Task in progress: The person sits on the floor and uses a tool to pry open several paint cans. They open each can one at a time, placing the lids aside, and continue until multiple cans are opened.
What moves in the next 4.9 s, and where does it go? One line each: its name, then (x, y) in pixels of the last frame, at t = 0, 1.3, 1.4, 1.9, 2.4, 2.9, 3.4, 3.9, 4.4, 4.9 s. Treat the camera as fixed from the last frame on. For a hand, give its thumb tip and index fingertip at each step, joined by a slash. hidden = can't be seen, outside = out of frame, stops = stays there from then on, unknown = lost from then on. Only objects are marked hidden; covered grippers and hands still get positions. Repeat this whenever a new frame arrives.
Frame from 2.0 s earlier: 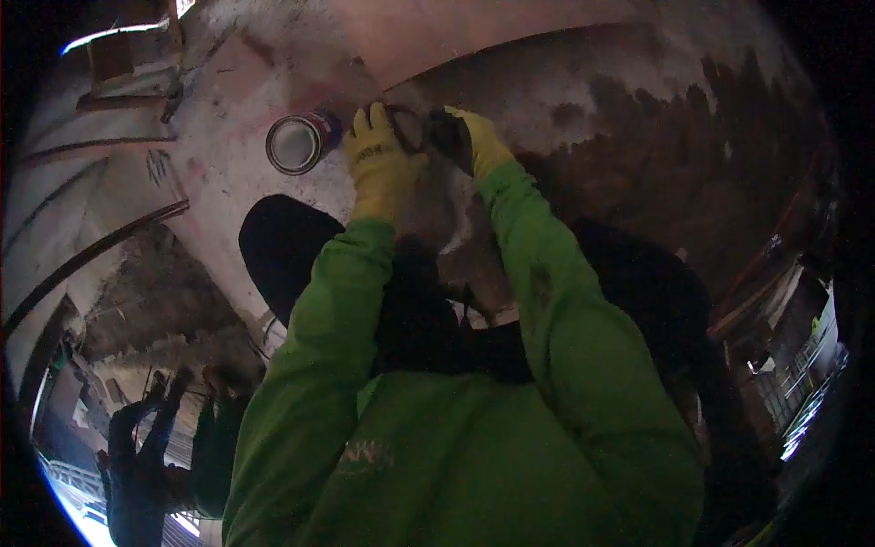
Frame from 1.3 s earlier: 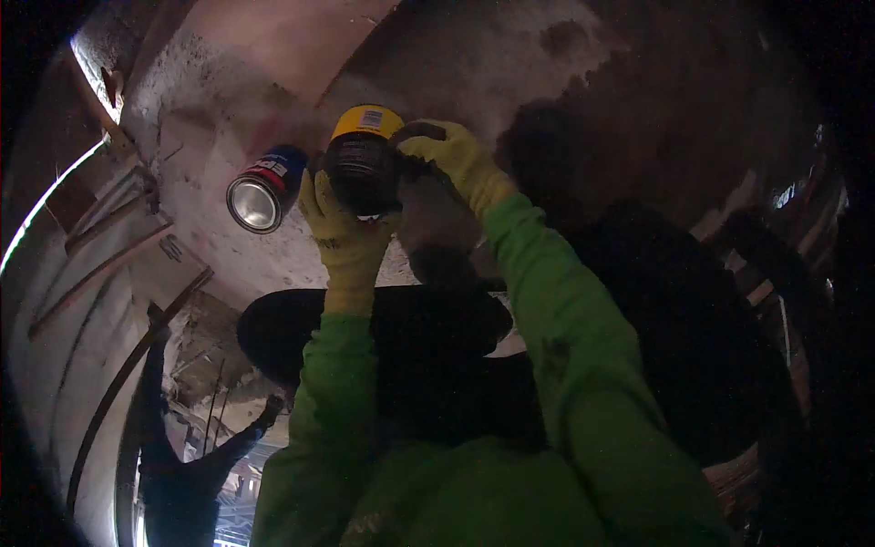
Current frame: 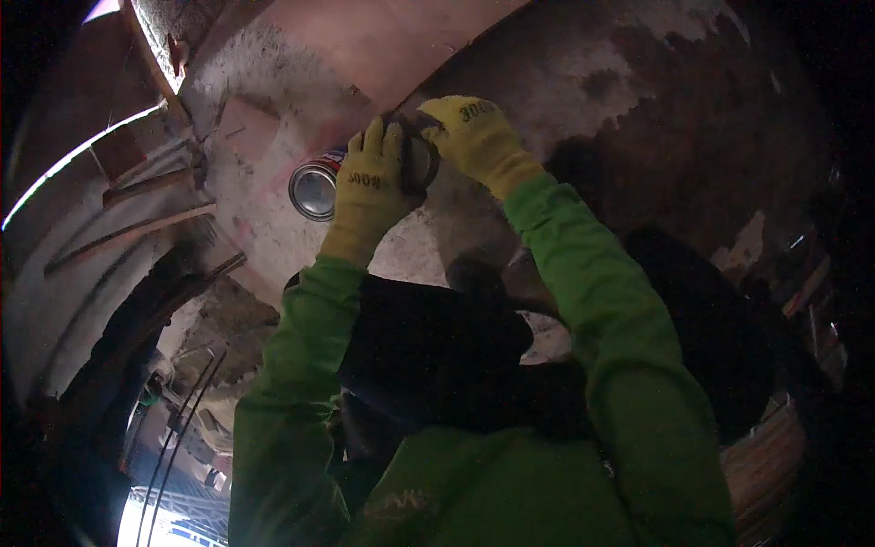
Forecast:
yellow-labelled epoxy can: (410, 157) (430, 168) (449, 161) (458, 155) (467, 150) (476, 145) (469, 159) (459, 157) (453, 163) (460, 168)
round metal lid of the yellow can: (413, 161) hidden hidden hidden hidden hidden hidden (459, 157) (456, 164) (461, 169)
left hand: (419, 184)/(404, 124) (440, 177)/(405, 135) (448, 180)/(425, 143) (443, 153)/(429, 133) (444, 151)/(429, 127) (457, 161)/(436, 132) (453, 173)/(431, 141) (446, 183)/(413, 159) (444, 177)/(411, 155) (425, 160)/(416, 146)
right hand: (425, 131)/(423, 109) (430, 128)/(422, 105) (441, 127)/(437, 110) (454, 121)/(452, 102) (433, 116)/(442, 109) (477, 132)/(472, 127) (475, 127)/(474, 115) (482, 132)/(480, 115) (472, 124)/(463, 100) (467, 130)/(458, 121)

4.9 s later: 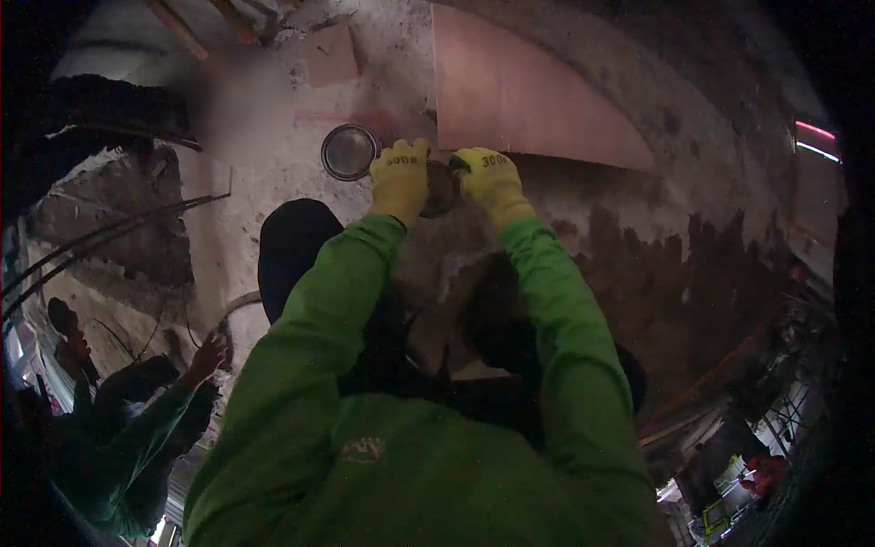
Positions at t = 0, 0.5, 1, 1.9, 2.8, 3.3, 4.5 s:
yellow-labelled epoxy can: (433, 189) (418, 193) (428, 190) (447, 183) (454, 180) (444, 179) (427, 214)
round metal lid of the yellow can: (433, 190) (416, 196) (426, 192) (446, 184) (443, 181) (442, 180) hidden
left hand: (417, 169)/(420, 157) (411, 166)/(409, 157) (440, 191)/(432, 157) (447, 208)/(444, 152) (424, 164)/(431, 146) (440, 197)/(435, 147) (420, 221)/(426, 178)
right hand: (458, 170)/(456, 162) (431, 157)/(433, 153) (431, 160)/(437, 155) (472, 175)/(470, 171) (477, 172)/(488, 162) (465, 173)/(460, 178) (449, 190)/(454, 184)

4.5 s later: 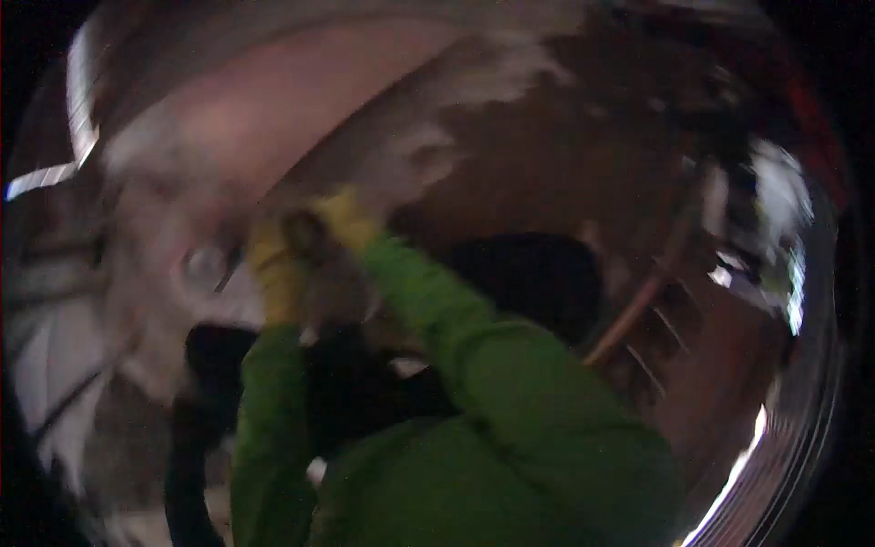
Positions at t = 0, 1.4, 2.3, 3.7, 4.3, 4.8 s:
left hand: (304, 247)/(280, 215) (304, 242)/(285, 213) (325, 249)/(281, 222) (328, 253)/(283, 229) (335, 252)/(291, 216) (320, 235)/(271, 223)
right hand: (309, 203)/(313, 194) (314, 202)/(322, 191) (311, 209)/(310, 188) (321, 214)/(324, 194) (322, 195)/(331, 191) (314, 202)/(310, 202)

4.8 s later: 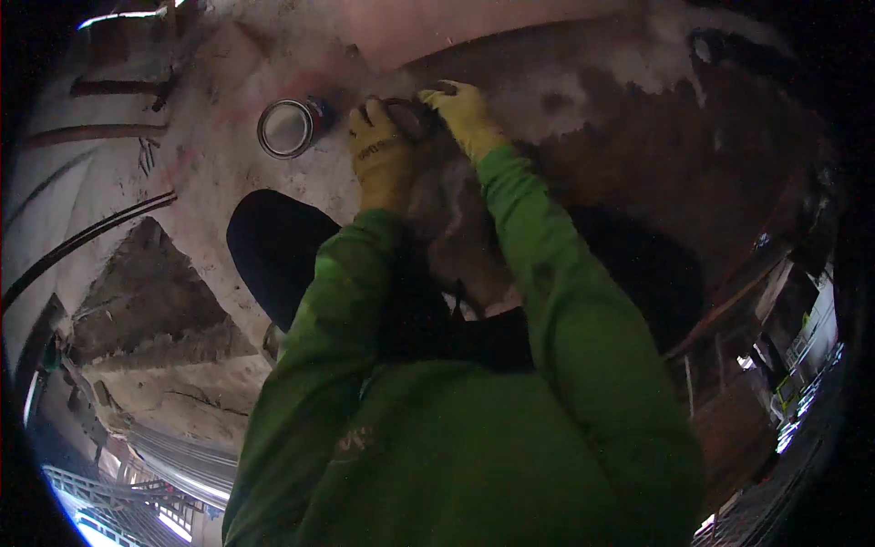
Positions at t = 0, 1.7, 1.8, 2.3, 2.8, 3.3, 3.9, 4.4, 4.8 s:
yellow-labelled epoxy can: (405, 122) (408, 130) (407, 130) (390, 129) (396, 129) (379, 132) (380, 126) (381, 121) (373, 117)
round metal lid of the yellow can: (402, 123) (408, 132) (408, 132) (388, 133) (392, 136) (386, 132) (379, 129) stops
small thin metal prying tool: (420, 103) (409, 88) (407, 88) hidden hidden hidden hidden (388, 94) (386, 91)
left hand: (422, 129)/(374, 97) (394, 119)/(379, 97) (393, 121)/(378, 100) (381, 130)/(369, 110) (380, 124)/(373, 97) (366, 115)/(364, 95) (389, 144)/(337, 124) (406, 140)/(342, 111) (396, 142)/(337, 111)
right hand: (425, 96)/(419, 95) (409, 103)/(405, 100) (408, 104)/(404, 101) (396, 80)/(401, 85) (421, 95)/(419, 94) (420, 100)/(415, 101) (413, 79)/(406, 82) (394, 89)/(396, 70) (385, 100)/(380, 83)

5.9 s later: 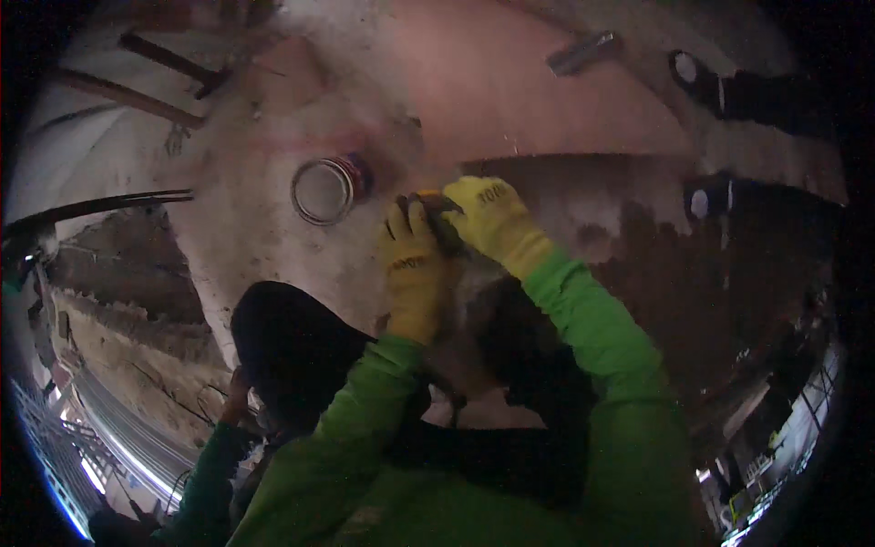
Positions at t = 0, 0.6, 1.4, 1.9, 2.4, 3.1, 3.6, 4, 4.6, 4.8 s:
yellow-labelled epoxy can: (435, 222) (443, 217) (466, 265) (481, 252) (488, 255) (453, 126) (444, 123) stops
blue and red labelled can: (330, 189) (330, 189) (330, 189) (330, 189) (330, 189) (330, 189) (330, 189) (407, 236) (395, 262) (401, 269)
round metal lid of the yellow can: (439, 231) (445, 222) (460, 282) (475, 249) (459, 246) (451, 174) (443, 121) stops
left hand: (455, 250)/(413, 199) (457, 241)/(417, 198) (492, 284)/(442, 261) (503, 273)/(456, 222) (483, 281)/(456, 202) (463, 117)/(425, 64) (422, 221)/(392, 155) (411, 288)/(390, 241) (395, 308)/(337, 283) (392, 310)/(336, 289)
right hand: (446, 208)/(451, 193) (468, 188)/(468, 192) (543, 235)/(543, 229) (559, 239)/(558, 222) (597, 260)/(594, 256) (676, 332)/(685, 321) (687, 269)/(692, 234) (436, 237)/(429, 225) (385, 265)/(386, 244) (382, 273)/(385, 248)

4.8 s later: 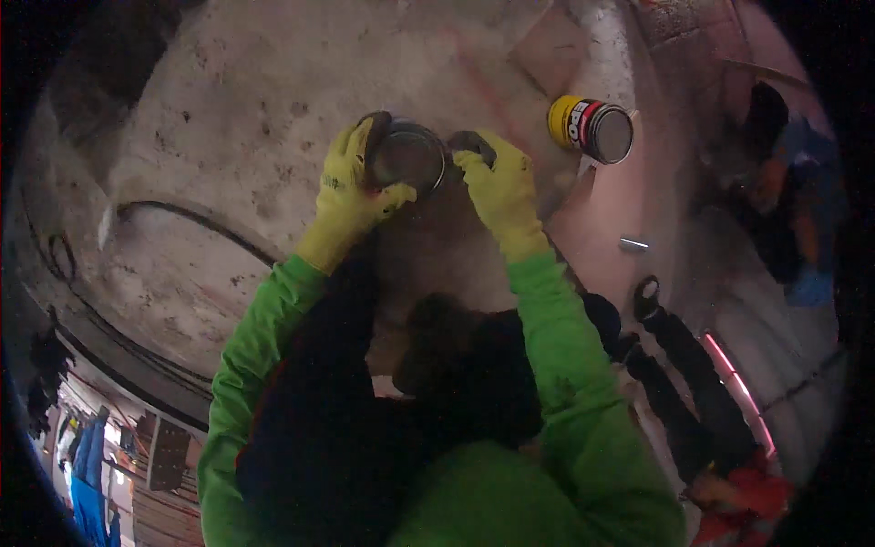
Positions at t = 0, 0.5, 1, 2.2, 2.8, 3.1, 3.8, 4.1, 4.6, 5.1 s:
left hand: (410, 189)/(382, 114) (413, 191)/(379, 119) (414, 188)/(385, 117) (413, 182)/(387, 116) (404, 192)/(426, 126) (415, 190)/(417, 126) (414, 187)/(415, 127) (414, 186)/(415, 125) (421, 189)/(414, 121) (391, 202)/(401, 126)
right hand: (456, 152)/(463, 136) (454, 164)/(466, 140) (466, 149)/(455, 149) (470, 155)/(455, 160) (463, 171)/(466, 159) (458, 176)/(464, 162) (451, 171)/(454, 159) (464, 156)/(454, 146) (460, 145)/(443, 145) (461, 161)/(462, 146)

